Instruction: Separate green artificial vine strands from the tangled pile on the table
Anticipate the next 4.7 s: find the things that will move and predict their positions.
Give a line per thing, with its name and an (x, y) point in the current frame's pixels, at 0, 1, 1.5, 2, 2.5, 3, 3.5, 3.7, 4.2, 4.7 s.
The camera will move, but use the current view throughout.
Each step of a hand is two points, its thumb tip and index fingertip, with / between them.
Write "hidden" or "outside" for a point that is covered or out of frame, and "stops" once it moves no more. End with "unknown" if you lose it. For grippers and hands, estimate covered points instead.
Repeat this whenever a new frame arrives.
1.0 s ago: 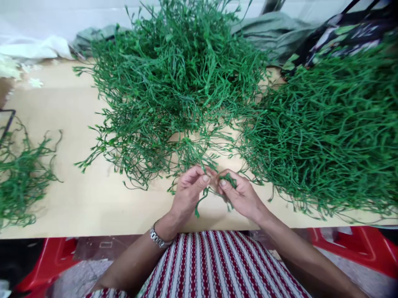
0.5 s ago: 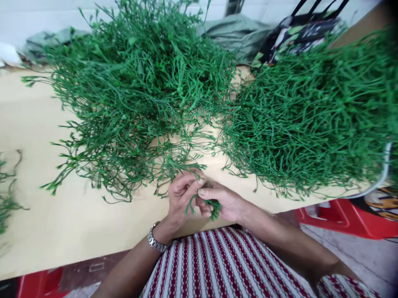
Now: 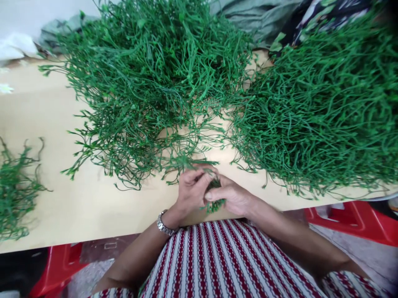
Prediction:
small bundle of green vine strands: (215, 200) outside hidden hidden hidden hidden hidden hidden hidden hidden
branching green vine sprig: hidden hidden (190, 159) (194, 181) (180, 196) (172, 188) (176, 184) (179, 181) (175, 199) (185, 196)
right hand: (205, 197)/(197, 178) outside unknown

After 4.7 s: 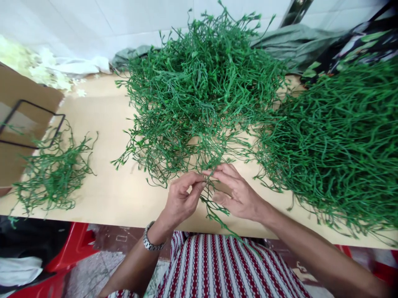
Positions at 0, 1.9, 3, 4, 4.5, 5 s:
branching green vine sprig: (213, 199) (223, 222) (214, 194) (218, 192) (222, 189) (216, 192)
left hand: (205, 183)/(207, 186) (218, 218)/(205, 226) (216, 178)/(215, 182) (220, 173)/(214, 170) (223, 176)/(218, 176) (217, 183)/(220, 186)

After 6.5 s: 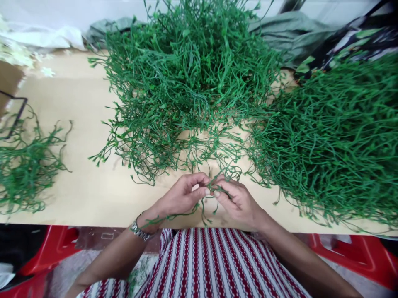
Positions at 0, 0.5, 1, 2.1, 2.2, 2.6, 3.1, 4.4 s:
branching green vine sprig: (205, 199) (209, 199) (205, 205) (214, 185) (214, 185) (216, 175) (208, 134) (204, 184)
small bundle of green vine strands: hidden hidden hidden hidden hidden hidden (252, 184) (237, 180)
left hand: (212, 190)/(207, 194) (214, 196)/(210, 203) (218, 201)/(215, 203) (214, 168)/(214, 169) (215, 168)/(216, 170) (224, 164)/(217, 163) (222, 156)/(209, 157) (214, 182)/(218, 177)
right hand: (215, 193)/(212, 197) (216, 197)/(216, 205) (221, 203)/(217, 209) (220, 171)/(218, 179) (218, 174)/(216, 182) (219, 180)/(219, 182) (247, 178)/(240, 186) (236, 180)/(232, 181)

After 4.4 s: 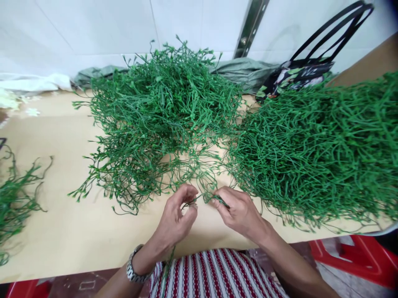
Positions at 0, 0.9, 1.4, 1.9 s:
branching green vine sprig: (185, 209) (196, 223) (182, 217) (190, 212)
small bundle of green vine strands: (218, 199) (217, 213) (239, 214) (215, 204)
left hand: (195, 205)/(199, 199) (206, 215)/(207, 217) (188, 214)/(189, 219) (198, 205)/(196, 212)
right hand: (216, 200)/(213, 201) (214, 209)/(208, 210) (234, 215)/(238, 223) (210, 208)/(207, 209)

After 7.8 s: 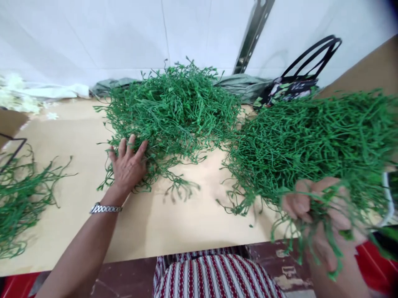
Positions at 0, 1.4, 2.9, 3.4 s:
tangled clump of green vine strands: (323, 217) (198, 204) (193, 223) (190, 223)
small bundle of green vine strands: hidden hidden (226, 189) (224, 200)
left hand: (147, 158)/(147, 142) (201, 193)/(204, 200) (220, 192)/(219, 192) (219, 202)/(210, 208)
right hand: (323, 197)/(316, 197) (293, 193)/(285, 178) (213, 196)/(210, 175) (215, 203)/(218, 206)

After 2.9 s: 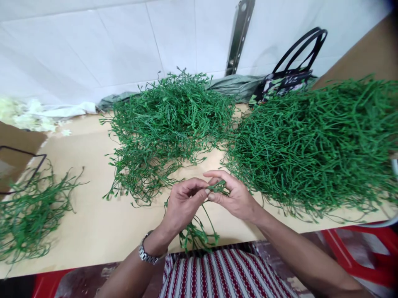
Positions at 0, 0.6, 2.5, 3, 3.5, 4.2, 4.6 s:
tangled clump of green vine strands: (199, 225) (197, 222) hidden hidden (193, 203) (186, 212) (188, 208)
small bundle of green vine strands: (219, 188) (218, 199) (367, 112) (354, 102) hidden hidden hidden
left hand: (212, 191)/(212, 191) (212, 200)/(204, 206) unknown
right hand: (206, 196)/(204, 176) (210, 202)/(213, 204) (350, 120)/(336, 128) (334, 108)/(339, 97) unknown

